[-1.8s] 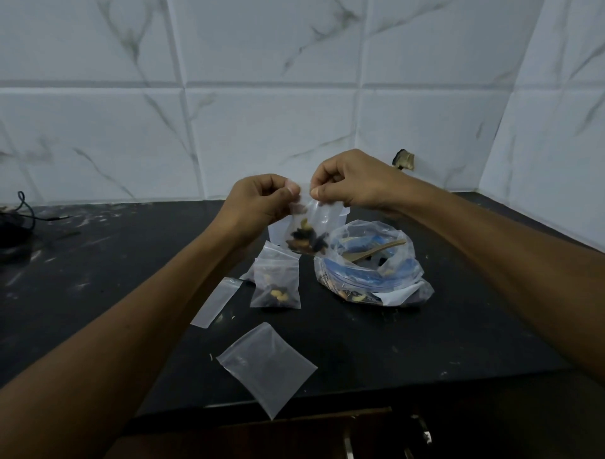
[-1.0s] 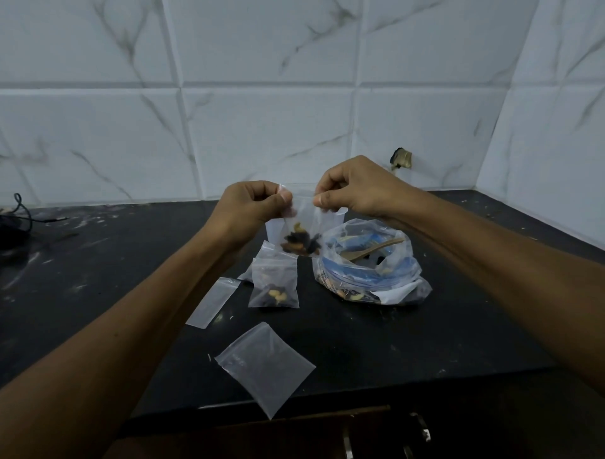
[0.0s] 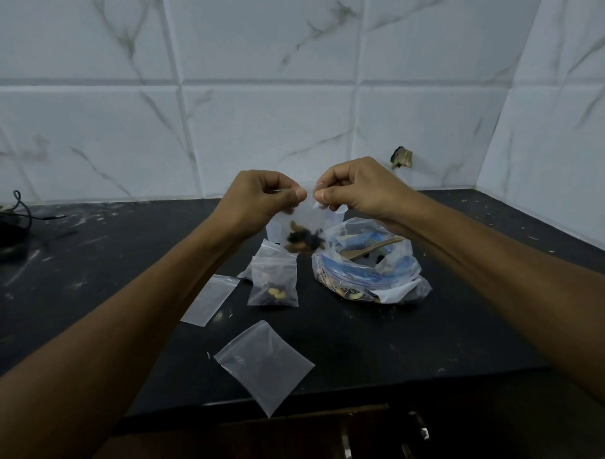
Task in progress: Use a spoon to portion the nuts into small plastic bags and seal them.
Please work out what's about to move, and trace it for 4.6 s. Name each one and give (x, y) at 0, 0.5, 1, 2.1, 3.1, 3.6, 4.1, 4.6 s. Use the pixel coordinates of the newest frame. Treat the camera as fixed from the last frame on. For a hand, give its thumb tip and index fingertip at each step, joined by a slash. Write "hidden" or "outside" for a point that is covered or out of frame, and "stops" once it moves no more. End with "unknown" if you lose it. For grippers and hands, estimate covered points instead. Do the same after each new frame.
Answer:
small zip bag of nuts: (305, 225) (303, 226) (293, 232) (282, 251) (292, 300) stops
small clear zip bag: (209, 300) (209, 300) (209, 300) (209, 300) (201, 299) (198, 277) (271, 235) (317, 232)
left hand: (302, 190)/(302, 196) (295, 187)/(296, 194) (285, 200)/(285, 204) (271, 219)/(271, 222) (216, 281)/(214, 273) (202, 249)/(200, 248) (274, 206)/(280, 200) (319, 214)/(321, 210)
right hand: (319, 198)/(316, 198) (310, 196)/(310, 199) (302, 202)/(300, 205) (293, 224)/(293, 226) (295, 275)/(289, 255) (265, 260)/(266, 238) (281, 194)/(277, 206) (342, 212)/(339, 219)

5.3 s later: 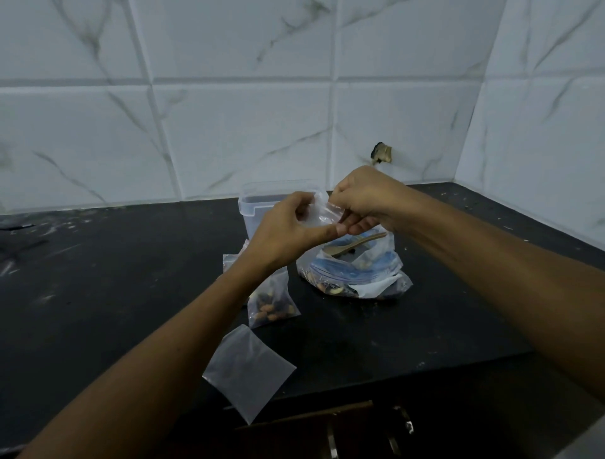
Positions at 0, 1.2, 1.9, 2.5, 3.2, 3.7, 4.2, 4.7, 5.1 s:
small clear zip bag: (317, 216) (306, 254) (313, 267) (321, 269) (317, 263) (332, 241) (326, 233) (314, 243) (315, 249)
wooden spoon: (354, 244) (365, 250) (361, 247) (347, 254) (357, 242) (370, 193) (335, 188) (356, 250) (347, 250)
left hand: (342, 226)/(321, 197) (336, 252)/(324, 235) (342, 260)/(328, 239) (344, 257)/(331, 240) (338, 253)/(324, 235) (361, 232)/(325, 212) (350, 214)/(321, 212) (339, 220)/(314, 224) (334, 223)/(314, 229)
right hand: (332, 203)/(330, 212) (372, 233)/(367, 239) (374, 239)/(373, 235) (352, 255)/(346, 264) (370, 237)/(367, 245) (384, 187)/(384, 195) (354, 163)/(360, 172) (362, 236)/(355, 248) (361, 243)/(357, 246)

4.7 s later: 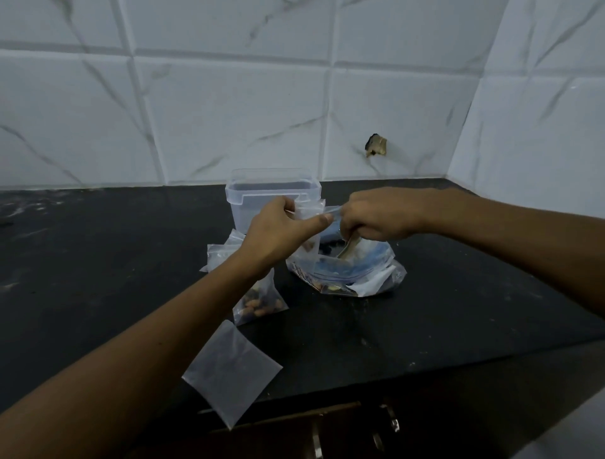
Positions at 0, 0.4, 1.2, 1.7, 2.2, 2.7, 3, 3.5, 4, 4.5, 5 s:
small clear zip bag: (306, 237) (306, 243) (300, 235) (302, 237) (304, 242) (301, 236) (319, 238) (321, 237) (313, 219) (317, 241) (308, 241)
wooden spoon: (350, 245) (340, 245) (331, 231) (338, 231) (346, 232) (366, 217) (362, 185) (336, 194) (370, 175) (355, 212) (342, 242)
left hand: (333, 212)/(306, 216) (328, 216)/(306, 222) (326, 214)/(313, 214) (318, 217)/(314, 219) (324, 222)/(315, 224) (324, 209)/(305, 206) (350, 229)/(316, 206) (350, 221)/(322, 211) (338, 202)/(316, 200) (337, 218)/(333, 221) (324, 217)/(314, 217)
right hand: (355, 230)/(348, 242) (354, 237)/(350, 240) (344, 221)/(341, 218) (337, 238)/(324, 244) (364, 226)/(352, 236) (384, 213)/(373, 219) (381, 180)/(371, 185) (345, 179)/(337, 185) (391, 154)/(381, 158) (350, 230)/(339, 237) (352, 240)/(341, 248)

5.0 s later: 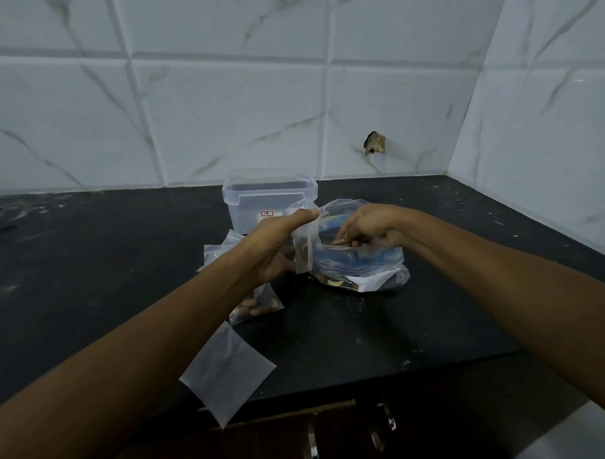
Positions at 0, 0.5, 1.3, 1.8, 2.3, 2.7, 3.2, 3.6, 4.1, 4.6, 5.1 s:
small clear zip bag: (303, 240) (305, 240) (321, 228) (307, 216) (311, 203) (300, 196) (302, 219) (294, 220) (285, 224) (267, 223) (240, 234)
wooden spoon: (338, 240) (362, 221) (336, 193) (373, 196) (362, 242) stops
left hand: (318, 216)/(310, 216) (324, 216)/(314, 220) (347, 217)/(318, 208) (328, 201)/(301, 194) (335, 197)/(306, 182) (322, 189)/(291, 178) (277, 188)/(285, 195) (281, 184)/(285, 196) (282, 193)/(283, 199) (262, 187)/(262, 196) (239, 201)/(239, 207)
right hand: (349, 238)/(338, 246) (381, 215)/(370, 221) (348, 175)/(341, 184) (395, 176)/(386, 180) (345, 200)/(362, 215) (310, 191)/(315, 198) (328, 191)/(326, 195) (304, 192)/(304, 195) (288, 192)/(289, 194) (280, 195)/(280, 198) (259, 207)/(259, 210)

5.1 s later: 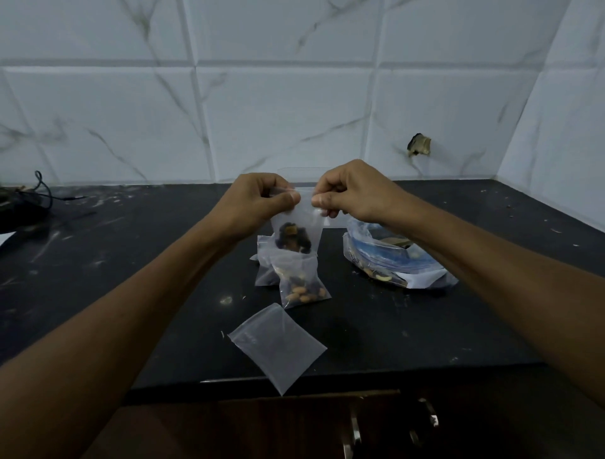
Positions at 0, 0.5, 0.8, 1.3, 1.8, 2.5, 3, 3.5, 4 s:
small clear zip bag: (297, 225) (258, 233) (243, 245) (254, 256) (253, 250) stops
small clear zip bag: (278, 346) (278, 346) (278, 346) (278, 346) (281, 348) (325, 212) (338, 215) (341, 217) (358, 245)
wooden spoon: (397, 241) (397, 241) (397, 241) (397, 241) (397, 241) (397, 241) (397, 241) (397, 241) (408, 234)
left hand: (298, 195)/(296, 201) (253, 200)/(257, 209) (238, 212)/(243, 222) (246, 246)/(252, 243) (243, 228)/(254, 225) (358, 243)/(317, 174) (369, 230)/(350, 187) (364, 208)/(348, 187) (387, 246)/(377, 224)
right hand: (314, 201)/(314, 204) (281, 209)/(281, 215) (271, 230)/(265, 230) (281, 244)/(279, 246) (267, 329)/(256, 310) (348, 205)/(321, 212) (352, 222)/(351, 233) (401, 187)/(388, 183) (421, 227)/(415, 228)

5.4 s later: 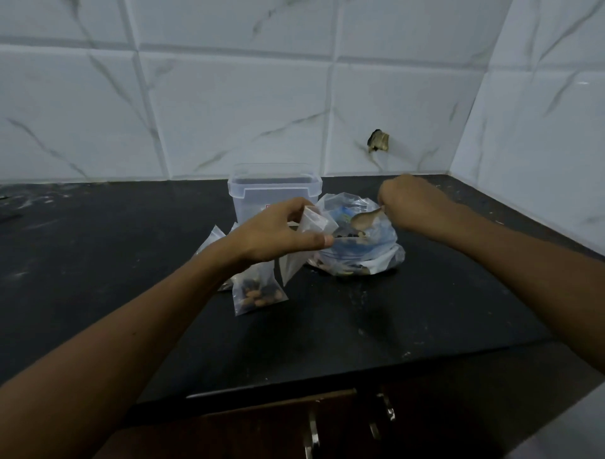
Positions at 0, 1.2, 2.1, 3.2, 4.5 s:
small clear zip bag: (304, 242) (307, 247) (325, 228) (308, 235) (303, 238)
wooden spoon: (372, 217) (346, 236) (363, 199) (353, 221) (352, 221)
left hand: (335, 240)/(326, 219) (324, 238)/(323, 228) (352, 227)/(318, 205) (330, 225)/(310, 210) (322, 221)/(317, 217)
right hand: (395, 205)/(393, 206) (363, 240)/(363, 239) (380, 189)/(378, 200) (370, 207)/(367, 204) (369, 219)/(364, 222)

